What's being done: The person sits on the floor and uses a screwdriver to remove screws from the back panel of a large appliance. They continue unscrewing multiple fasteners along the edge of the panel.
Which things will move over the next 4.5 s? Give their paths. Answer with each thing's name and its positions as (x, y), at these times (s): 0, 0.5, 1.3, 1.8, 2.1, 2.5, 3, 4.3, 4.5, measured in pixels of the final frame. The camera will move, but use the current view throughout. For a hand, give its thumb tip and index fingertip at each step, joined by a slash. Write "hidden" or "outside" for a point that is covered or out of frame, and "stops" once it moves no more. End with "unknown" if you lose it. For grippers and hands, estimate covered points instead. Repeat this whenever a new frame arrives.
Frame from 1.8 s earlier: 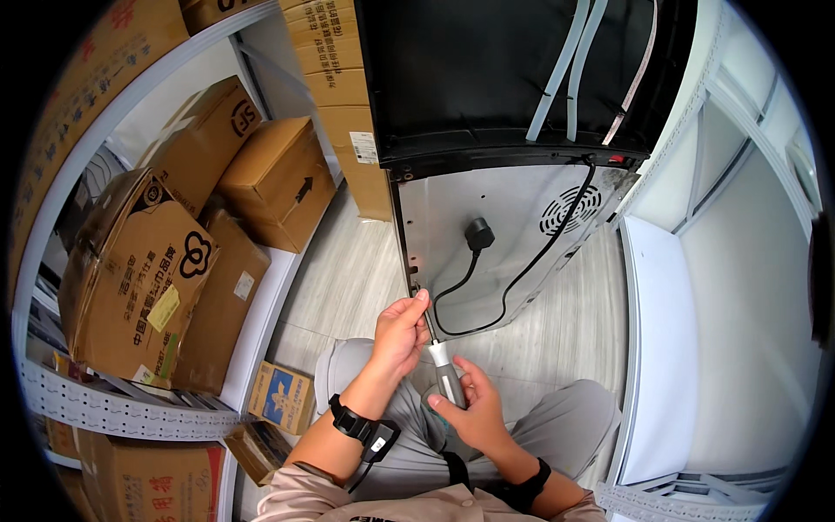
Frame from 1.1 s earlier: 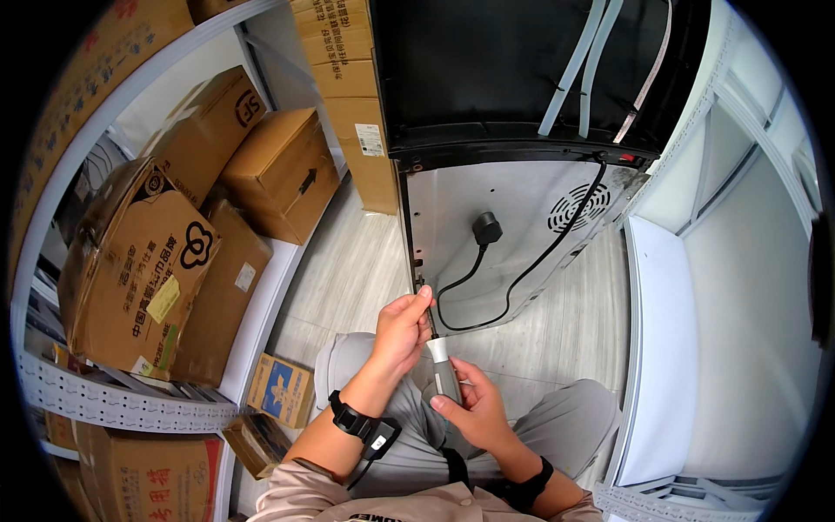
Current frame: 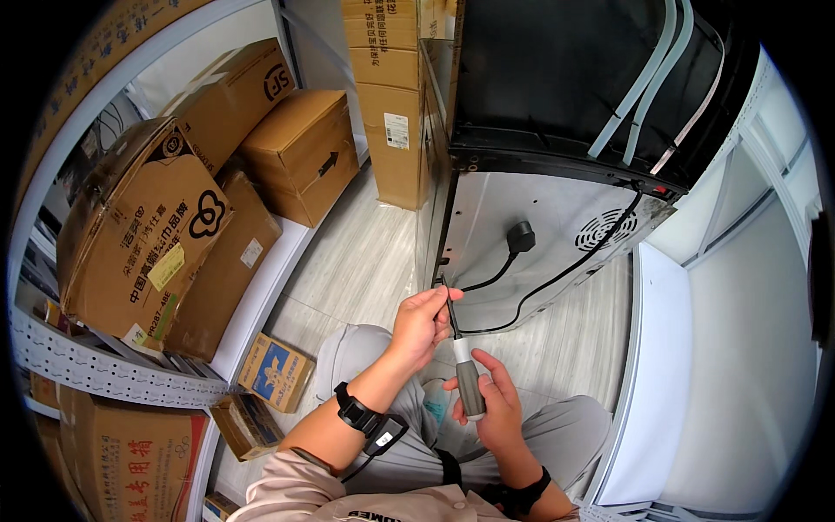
gray and white screwdriver: (462, 350) (457, 350) (464, 348) (454, 350) (461, 351) (470, 363) (486, 372) stops
left hand: (445, 285)/(458, 297) (448, 284)/(450, 297) (441, 278)/(454, 292) (444, 281)/(455, 291) (442, 279)/(453, 282) (439, 294)/(455, 291) (449, 298)/(465, 315) (460, 310)/(467, 308) (460, 312)/(463, 312)
right hand: (484, 375)/(473, 354) (471, 382)/(471, 354) (464, 382)/(478, 354) (462, 383)/(459, 358) (458, 388)/(463, 362) (471, 398)/(476, 373) (486, 407)/(492, 379) stops

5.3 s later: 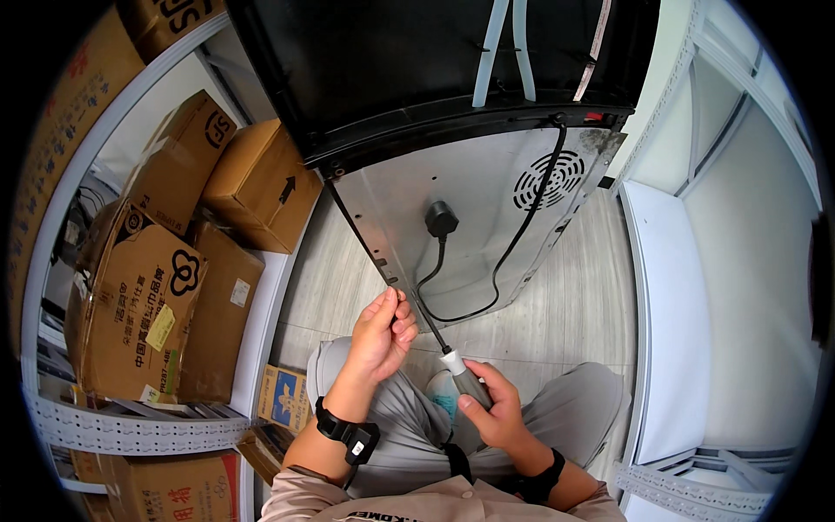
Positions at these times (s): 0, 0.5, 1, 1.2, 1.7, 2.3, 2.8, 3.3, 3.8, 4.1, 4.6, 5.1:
gray and white screwdriver: (453, 361) (448, 367) (451, 367) (452, 365) (452, 365) (441, 356) (428, 356) (427, 355) stops
left hand: (389, 290)/(400, 299) (387, 291)/(398, 299) (396, 294)/(401, 307) (398, 298)/(400, 310) (398, 306)/(396, 316) (402, 294)/(408, 303) (398, 296)/(402, 299) (395, 296)/(400, 301) (396, 299)/(408, 303) (401, 300)/(409, 306) stops
right hand: (460, 398)/(464, 365) (461, 403)/(462, 368) (468, 401)/(462, 371) (474, 396)/(461, 370) (471, 396)/(466, 364) (448, 388)/(454, 359) (433, 388)/(439, 363) (432, 386)/(439, 359) (439, 376)/(434, 359) (430, 384)/(432, 366) (439, 382)/(436, 359) (434, 386)/(447, 356)

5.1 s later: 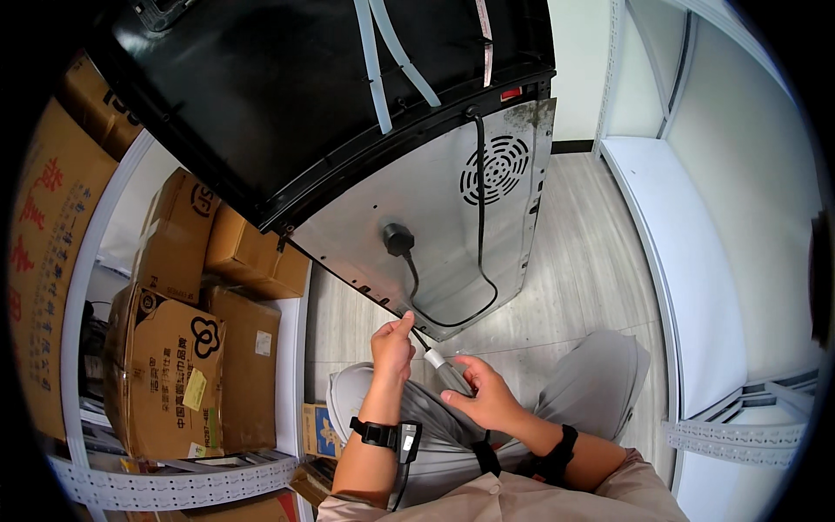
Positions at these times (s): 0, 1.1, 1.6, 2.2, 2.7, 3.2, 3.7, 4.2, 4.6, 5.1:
right hand: (450, 390)/(457, 359) (453, 376)/(443, 370) (452, 378)/(456, 365) (441, 390)/(444, 378) (451, 383)/(450, 375) (467, 382)/(465, 371) stops

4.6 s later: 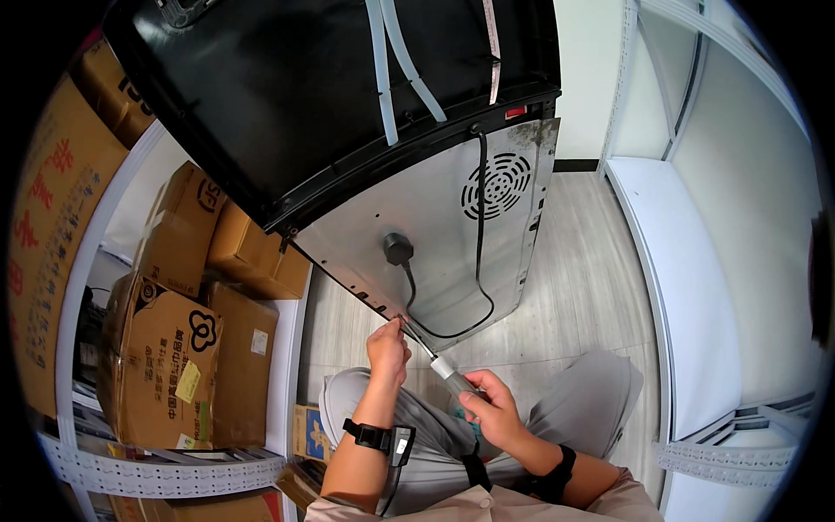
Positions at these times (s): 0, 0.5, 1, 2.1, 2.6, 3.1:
left hand: (395, 320)/(405, 321) (395, 322)/(405, 321) (412, 336)/(427, 334) (388, 328)/(391, 325) (365, 325)/(375, 329) (368, 320)/(380, 326)

